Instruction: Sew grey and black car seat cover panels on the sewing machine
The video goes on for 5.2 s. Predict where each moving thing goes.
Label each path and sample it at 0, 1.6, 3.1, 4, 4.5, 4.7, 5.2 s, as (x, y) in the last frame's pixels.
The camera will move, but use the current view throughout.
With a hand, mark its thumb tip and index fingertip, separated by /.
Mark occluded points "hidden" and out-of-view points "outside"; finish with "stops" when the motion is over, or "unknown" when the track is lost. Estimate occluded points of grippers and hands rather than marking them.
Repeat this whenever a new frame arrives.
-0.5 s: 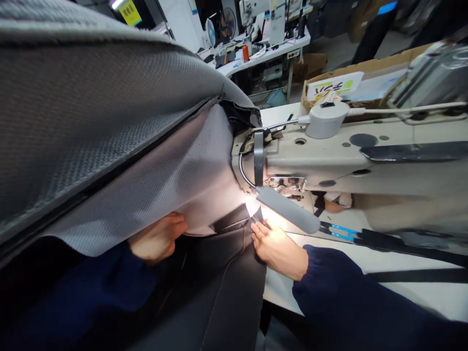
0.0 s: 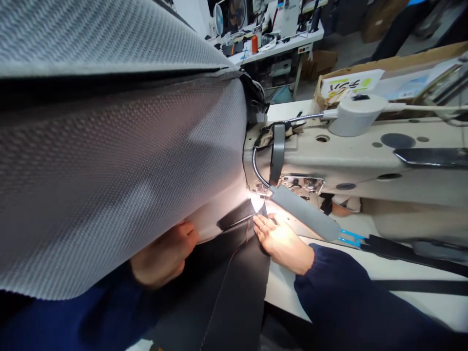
grey and black car seat cover: (161, 156) (165, 174) (165, 196) (167, 190) (167, 189) (164, 194) (165, 201)
left hand: (170, 247)/(180, 252) (257, 216)/(257, 212) (199, 259)/(213, 259) (258, 220)/(259, 218) (255, 246)/(259, 222) (248, 251)/(248, 227) (259, 245)/(256, 227)
right hand: (263, 236)/(255, 226) (261, 256)/(251, 243) (248, 265)/(237, 246) (251, 269)/(249, 264) (243, 302)/(239, 286) (239, 307)/(234, 294) (244, 303)/(244, 299)

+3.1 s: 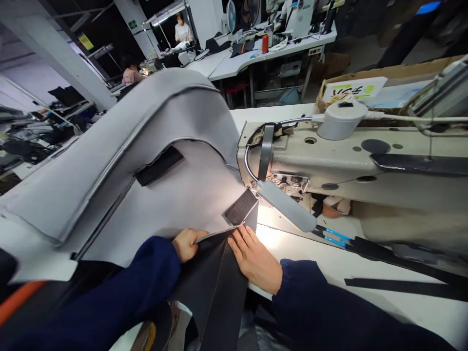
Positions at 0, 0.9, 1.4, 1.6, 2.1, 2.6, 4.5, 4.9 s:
grey and black car seat cover: (165, 185) (166, 179) (166, 178) (164, 182) (163, 189) (170, 178) (172, 173) (179, 170)
left hand: (191, 246)/(205, 247) (250, 215)/(252, 213) (245, 238)/(251, 217) (238, 242)/(240, 220) (248, 238)/(248, 221) (248, 219)/(248, 213) (243, 233)/(251, 214) (249, 215)/(253, 210)
right hand: (237, 255)/(228, 237) (239, 258)/(238, 254) (228, 286)/(227, 273) (225, 291)/(221, 280) (230, 288)/(230, 285) (232, 268)/(230, 263) (233, 270)/(232, 273) (241, 250)/(239, 255)

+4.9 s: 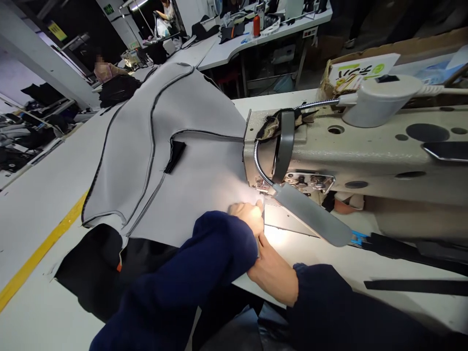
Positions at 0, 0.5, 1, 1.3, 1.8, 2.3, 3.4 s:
grey and black car seat cover: (174, 174) (180, 172) (177, 171) (176, 170) (178, 161) (181, 154) (184, 150)
left hand: (256, 217)/(258, 210) (240, 254)/(251, 249) (251, 253)/(254, 253) (245, 250)/(252, 252) (247, 231)/(253, 234) (250, 213)/(256, 215) unknown
right hand: (249, 256)/(247, 261) (235, 293)/(232, 270) (232, 292)/(233, 272) (226, 288)/(233, 267) (230, 264)/(234, 245) (233, 244)/(235, 226) (235, 225)/(236, 214)

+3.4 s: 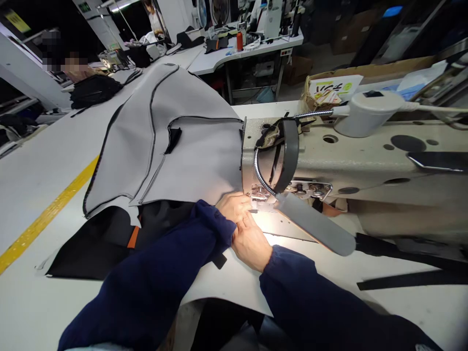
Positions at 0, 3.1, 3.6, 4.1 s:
grey and black car seat cover: (173, 156) (141, 198) stops

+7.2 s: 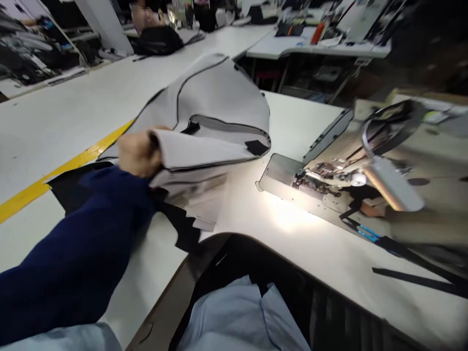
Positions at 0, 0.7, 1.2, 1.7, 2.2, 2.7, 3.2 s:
grey and black car seat cover: hidden (195, 155) (175, 169) (156, 174) (157, 177) (166, 183) (185, 188)

